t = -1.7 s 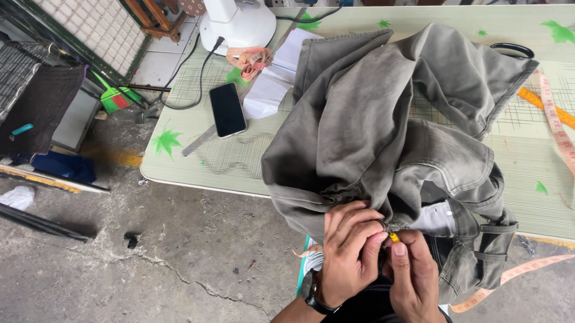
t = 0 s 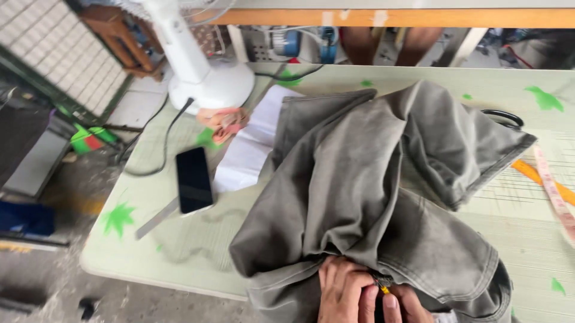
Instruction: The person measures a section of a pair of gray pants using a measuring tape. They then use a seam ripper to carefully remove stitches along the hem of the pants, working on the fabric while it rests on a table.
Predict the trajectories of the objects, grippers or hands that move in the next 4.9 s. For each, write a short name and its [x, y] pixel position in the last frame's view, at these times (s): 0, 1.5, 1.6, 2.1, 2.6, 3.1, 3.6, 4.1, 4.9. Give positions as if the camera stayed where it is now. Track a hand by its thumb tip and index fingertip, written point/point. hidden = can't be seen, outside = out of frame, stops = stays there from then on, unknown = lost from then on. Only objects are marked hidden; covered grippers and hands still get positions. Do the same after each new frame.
gray pants: [377, 197] [409, 138] [410, 137] [409, 153] [404, 159] [410, 149] [405, 149] [403, 150] [405, 137]
yellow seam ripper: hidden [420, 241] [424, 241] [476, 210] [478, 208] [480, 209] [443, 171] [454, 194] [431, 236]
left hand: [374, 287]/[376, 283] [419, 201]/[418, 209] [421, 201]/[422, 211] [379, 189]/[365, 200] [388, 228]/[378, 202] [396, 193]/[385, 186] [392, 198]/[381, 201] [392, 196]/[379, 190] [394, 202]/[401, 188]

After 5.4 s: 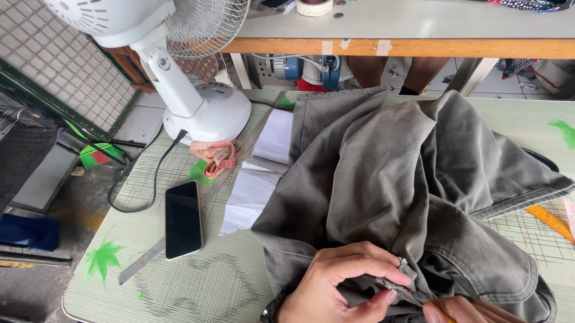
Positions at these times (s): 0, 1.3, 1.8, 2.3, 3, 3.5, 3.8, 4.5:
yellow seam ripper: [438, 310] hidden [426, 305] [425, 305] [424, 304] [424, 307] [421, 307] [433, 283]
left hand: [394, 288]/[406, 278] [401, 303]/[414, 284] [400, 307]/[403, 287] [405, 307]/[409, 288] [403, 288]/[395, 278] [405, 292]/[388, 285] [404, 296]/[388, 290] outside/[417, 320]

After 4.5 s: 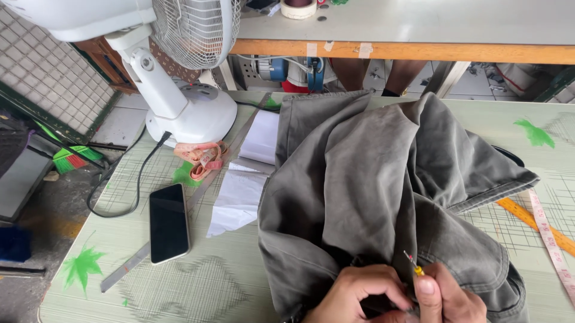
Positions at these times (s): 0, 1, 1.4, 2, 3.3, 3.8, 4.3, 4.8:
yellow seam ripper: [419, 271] [425, 275] [430, 274] [426, 274] [413, 296] [408, 292] [417, 283] [435, 269]
left hand: [410, 315]/[405, 305] [400, 295]/[389, 290] [397, 290]/[389, 292] [397, 285]/[387, 291] [395, 281]/[384, 285] [396, 288]/[390, 287] [375, 266]/[361, 273] [328, 223]/[314, 235]
right hand: [429, 278]/[418, 298] [407, 285]/[402, 287] [412, 280]/[407, 277] [409, 277]/[405, 279] [419, 296]/[412, 295] [411, 299]/[414, 305] [412, 283]/[428, 309] [393, 283]/[430, 289]

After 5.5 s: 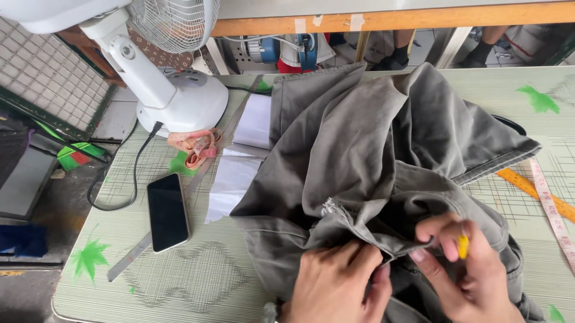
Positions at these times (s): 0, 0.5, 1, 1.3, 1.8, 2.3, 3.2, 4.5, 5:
yellow seam ripper: [463, 244] [443, 219] [439, 282] [383, 276] [386, 274] [383, 272] [386, 270] [398, 274] [427, 269]
left hand: [389, 267]/[370, 267] [383, 262]/[376, 263] [368, 252]/[361, 260] [362, 245]/[353, 255] [365, 248]/[356, 256] [372, 258]/[365, 260] [366, 261]/[360, 256] [379, 257]/[359, 259] [374, 262]/[377, 259]
right hand: [421, 250]/[454, 261] [409, 240]/[428, 242] [445, 286]/[422, 283] [385, 287]/[381, 278] [394, 280]/[387, 280] [386, 277]/[381, 272] [390, 278]/[383, 268] [402, 276]/[397, 271] [410, 272]/[416, 257]

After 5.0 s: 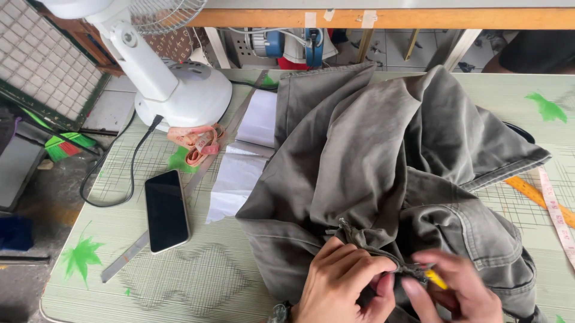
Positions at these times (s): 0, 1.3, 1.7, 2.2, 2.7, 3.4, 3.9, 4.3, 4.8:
gray pants: [388, 190] [394, 196] [392, 197] [395, 191] [395, 191] [393, 190] [395, 188] [397, 195] [400, 197]
yellow seam ripper: [435, 278] [419, 318] [434, 306] [422, 309] [418, 305] [412, 295] [451, 293] [446, 277] [448, 270]
left hand: [385, 272]/[388, 269] [397, 274]/[399, 271] [403, 276]/[396, 271] [401, 275]/[398, 283] [401, 279]/[398, 283] [402, 283]/[399, 288] [400, 282]/[397, 284] [410, 287]/[396, 293] [407, 278]/[404, 280]
right hand: [417, 280]/[423, 265] [415, 281]/[413, 273] [415, 288]/[415, 280] [427, 310]/[419, 305] [422, 306]/[413, 303] [412, 303]/[404, 307] [434, 299]/[435, 285] [419, 281]/[420, 276] [420, 272]/[417, 275]

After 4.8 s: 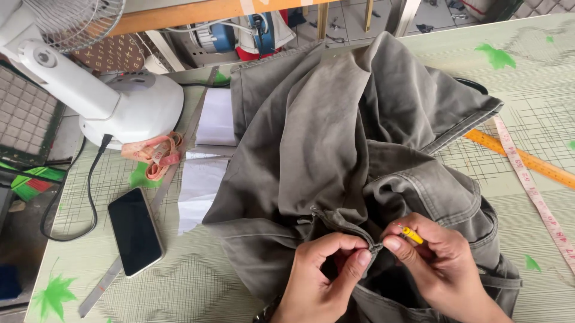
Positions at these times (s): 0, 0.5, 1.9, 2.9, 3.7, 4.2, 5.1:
yellow seam ripper: [411, 235] [406, 231] [388, 266] [388, 263] [389, 267] [411, 258] [420, 241]
left hand: [369, 252]/[369, 254] [368, 254]/[364, 256] [372, 260]/[366, 261] [373, 258]/[365, 261] [375, 263]/[372, 261] [386, 276]/[377, 276] [372, 259]/[367, 265]
right hand: [386, 242]/[384, 246] [382, 239]/[379, 247] [389, 269]/[388, 261] [394, 269]/[388, 261] [387, 272]/[388, 262] [411, 265]/[413, 255] [398, 240]/[400, 234]

